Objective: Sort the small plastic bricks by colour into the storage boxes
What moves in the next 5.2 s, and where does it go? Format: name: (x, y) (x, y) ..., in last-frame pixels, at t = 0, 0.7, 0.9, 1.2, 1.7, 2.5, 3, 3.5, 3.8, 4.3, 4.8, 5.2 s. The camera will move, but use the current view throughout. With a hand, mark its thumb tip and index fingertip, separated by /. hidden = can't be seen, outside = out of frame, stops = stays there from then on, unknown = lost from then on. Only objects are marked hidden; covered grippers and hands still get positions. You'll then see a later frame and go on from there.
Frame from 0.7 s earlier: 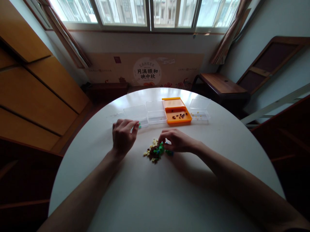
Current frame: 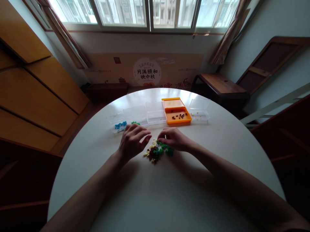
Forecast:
small green brick: (158, 142) (152, 134) (140, 124) hidden hidden hidden hidden hidden hidden hidden hidden hidden
small cream brick: hidden hidden hidden hidden hidden (157, 137) (156, 136) (163, 131) (161, 128) (161, 120) hidden hidden
left hand: (151, 136)/(150, 135) (150, 135)/(150, 135) (139, 126)/(138, 125) (135, 124)/(133, 123) (151, 138)/(153, 137) (155, 135)/(154, 137) (156, 134)/(156, 137) (152, 136)/(151, 138) (149, 135)/(149, 138) (149, 140)/(152, 140) (150, 141)/(150, 144) (150, 138)/(149, 139)
right hand: (159, 141)/(158, 143) (157, 136)/(156, 138) (160, 139)/(157, 138) (160, 142)/(157, 140) (159, 140)/(157, 139) (159, 139)/(157, 138) (157, 137)/(157, 139) (164, 131)/(163, 132) (163, 127)/(162, 129) (162, 120)/(161, 121) (158, 128)/(156, 129) (154, 135)/(152, 135)

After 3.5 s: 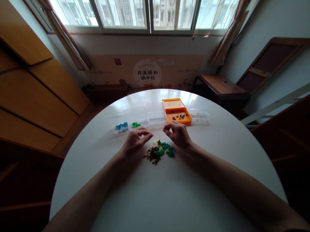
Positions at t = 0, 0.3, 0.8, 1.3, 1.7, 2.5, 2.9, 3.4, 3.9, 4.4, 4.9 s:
small cream brick: (164, 130) (162, 128) (162, 120) hidden hidden hidden hidden hidden hidden hidden hidden
small cream brick: hidden hidden hidden hidden (151, 138) (155, 129) (158, 113) hidden hidden hidden hidden
small cream brick: hidden hidden hidden hidden hidden (150, 132) (146, 132) (146, 131) (153, 122) (159, 117) hidden
left hand: (153, 135)/(153, 138) (151, 135)/(151, 137) (151, 139)/(153, 139) (152, 141)/(152, 143) (152, 137)/(151, 138) (150, 131)/(150, 133) (147, 131)/(147, 132) (145, 129)/(145, 130) (145, 130)/(145, 133) (148, 138)/(151, 136) (151, 140)/(152, 141)
right hand: (165, 130)/(164, 132) (164, 127)/(163, 129) (163, 120)/(162, 121) (159, 128)/(158, 129) (155, 134)/(153, 135) (156, 129)/(155, 130) (159, 114)/(158, 112) (146, 132)/(148, 132) (153, 122)/(153, 122) (160, 118)/(158, 117) (160, 129)/(159, 129)

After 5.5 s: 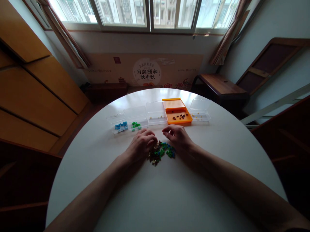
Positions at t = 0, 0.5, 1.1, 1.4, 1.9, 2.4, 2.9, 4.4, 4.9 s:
small cream brick: (157, 142) (158, 137) (160, 121) hidden hidden hidden hidden hidden hidden
small pale yellow brick: hidden hidden hidden hidden (153, 147) (153, 142) (156, 140) (192, 110) hidden
left hand: (156, 141)/(156, 144) (157, 137)/(156, 138) (154, 140)/(152, 142) (151, 139)/(150, 142) (151, 147)/(153, 149) (153, 141)/(153, 143) (156, 139)/(155, 140) (151, 146)/(156, 148) (155, 146)/(155, 148)
right hand: (164, 133)/(163, 133) (159, 139)/(159, 139) (161, 121)/(161, 122) (163, 117)/(162, 118) (167, 126)/(166, 127) (164, 132)/(162, 132) (156, 141)/(158, 142) (192, 110)/(191, 109) (180, 117)/(178, 117)

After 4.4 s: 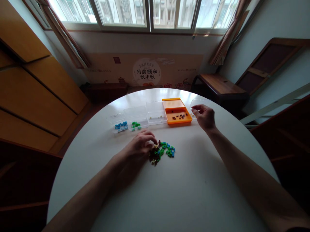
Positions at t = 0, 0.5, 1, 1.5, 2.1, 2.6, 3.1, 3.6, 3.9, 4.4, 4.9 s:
small cream brick: hidden (157, 144) (157, 136) (159, 134) (166, 113) hidden hidden hidden hidden hidden hidden
small cream brick: hidden hidden hidden hidden hidden (157, 144) (158, 134) (160, 128) (164, 117) hidden hidden
left hand: (152, 144)/(157, 146) (156, 144)/(156, 147) (157, 136)/(156, 137) (157, 133)/(157, 135) (153, 141)/(155, 142) (156, 144)/(156, 146) (157, 134)/(156, 135) (153, 131)/(153, 133) (156, 139)/(157, 139) (157, 142)/(160, 143) (156, 135)/(156, 137)
right hand: (192, 109)/(191, 108) (180, 116)/(179, 116) (162, 140)/(160, 139) (162, 135)/(161, 137) (167, 114)/(165, 112) (167, 124)/(165, 123) (159, 136)/(159, 136) (161, 129)/(160, 129) (165, 117)/(164, 118) (168, 119)/(166, 119) (160, 131)/(159, 130)

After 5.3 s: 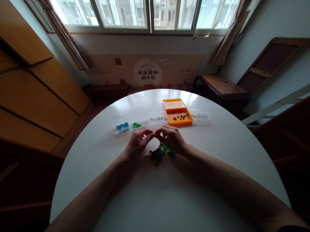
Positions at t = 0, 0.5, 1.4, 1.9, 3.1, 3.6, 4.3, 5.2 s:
small cream brick: hidden hidden hidden (157, 144) (156, 138) (164, 124) hidden hidden
small cream brick: hidden hidden hidden hidden hidden hidden (145, 149) (152, 148)
left hand: (155, 134)/(155, 136) (154, 134)/(155, 135) (157, 146)/(161, 146) (157, 146)/(158, 147) (155, 138)/(154, 137) (153, 137)/(152, 136) (145, 149)/(144, 151) (154, 149)/(152, 150)
right hand: (155, 135)/(157, 137) (159, 131)/(159, 133) (167, 123)/(165, 122) (166, 125)/(164, 126) (159, 138)/(157, 139) (165, 124)/(163, 124) (166, 126)/(165, 125) (165, 141)/(163, 141)

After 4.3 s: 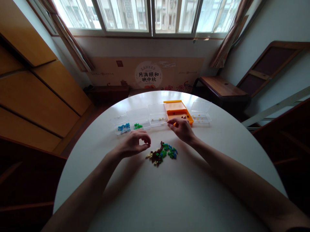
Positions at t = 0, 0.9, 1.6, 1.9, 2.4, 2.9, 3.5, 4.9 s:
small cream brick: (150, 145) (156, 144) (163, 140) (164, 138) (166, 119) hidden hidden hidden
small pale yellow brick: hidden hidden hidden hidden hidden (147, 155) (153, 152) (170, 134)
left hand: (150, 145)/(149, 146) (158, 144)/(156, 145) (164, 140)/(161, 142) (157, 141)/(156, 142) (146, 154)/(147, 152) (146, 156)/(148, 156) (152, 152)/(152, 154) (168, 139)/(164, 141)
right hand: (169, 124)/(167, 123) (168, 138)/(166, 137) (165, 140)/(165, 142) (167, 139)/(166, 140) (167, 119)/(166, 119) (169, 124)/(167, 123) (171, 132)/(169, 132) (170, 135)/(171, 134)

